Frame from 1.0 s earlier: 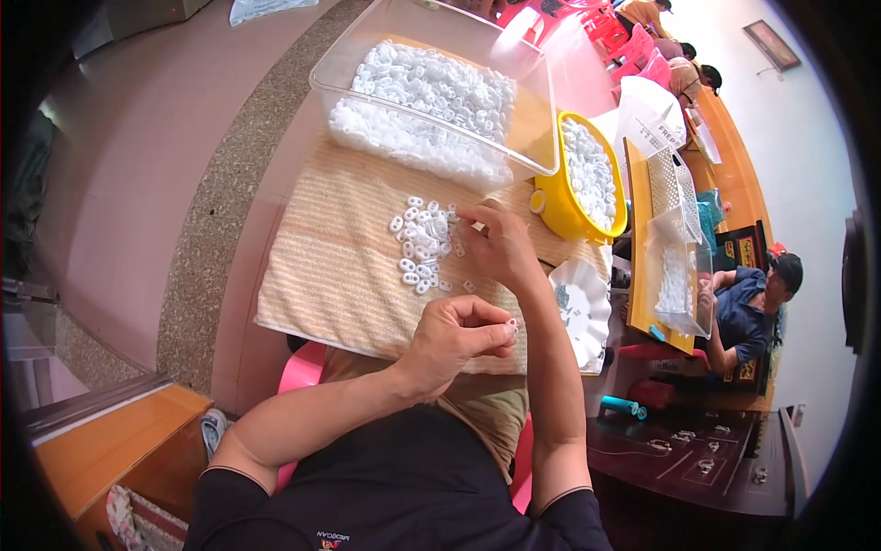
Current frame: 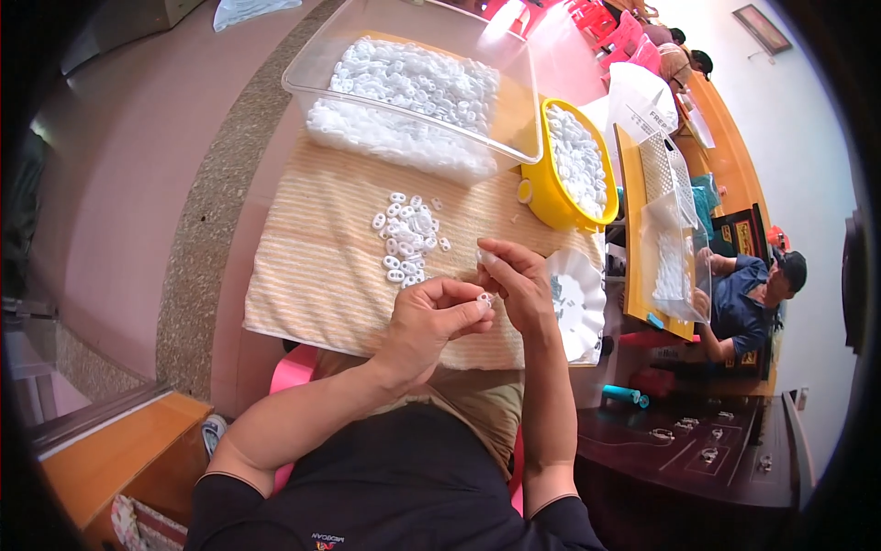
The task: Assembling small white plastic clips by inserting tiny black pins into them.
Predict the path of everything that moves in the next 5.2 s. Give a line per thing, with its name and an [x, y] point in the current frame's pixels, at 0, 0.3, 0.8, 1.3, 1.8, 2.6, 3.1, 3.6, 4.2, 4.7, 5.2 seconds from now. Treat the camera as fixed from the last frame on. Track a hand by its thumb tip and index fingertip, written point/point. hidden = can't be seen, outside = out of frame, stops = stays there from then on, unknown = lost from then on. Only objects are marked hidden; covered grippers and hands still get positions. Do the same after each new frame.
white oval plastic clip shell: [482, 256] [482, 278] [485, 292] [487, 291] [491, 292] [488, 298] [484, 301] [484, 303] [490, 304] [491, 315] [493, 318]
right hand: [486, 257]/[480, 241] [487, 282]/[482, 267] [490, 300]/[484, 282] [490, 301]/[485, 279] [492, 303]/[487, 280] [490, 308]/[485, 284] [487, 311]/[482, 288] [484, 312]/[479, 291] [492, 313]/[485, 291] [490, 327]/[488, 305] [492, 333]/[488, 309]

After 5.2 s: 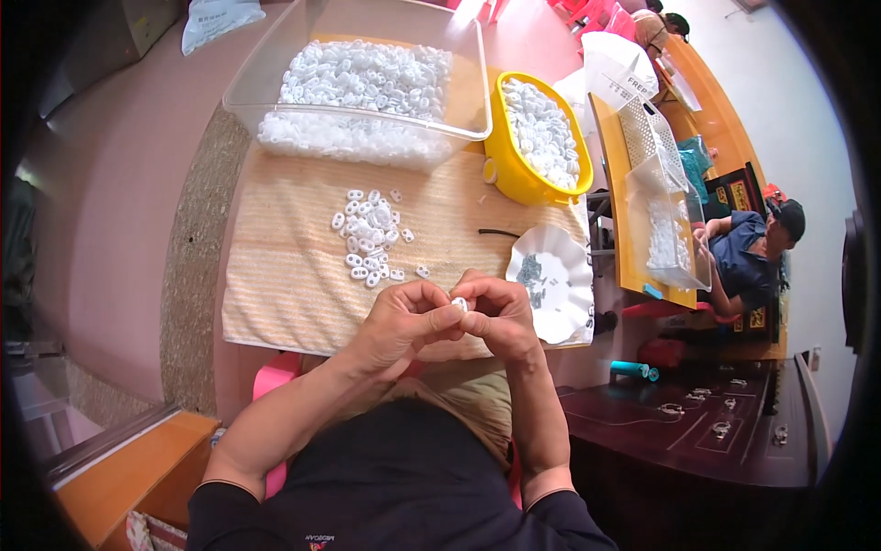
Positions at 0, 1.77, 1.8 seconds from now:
right hand: [460, 321]/[455, 297] [409, 223]/[405, 213] [410, 226]/[408, 215]

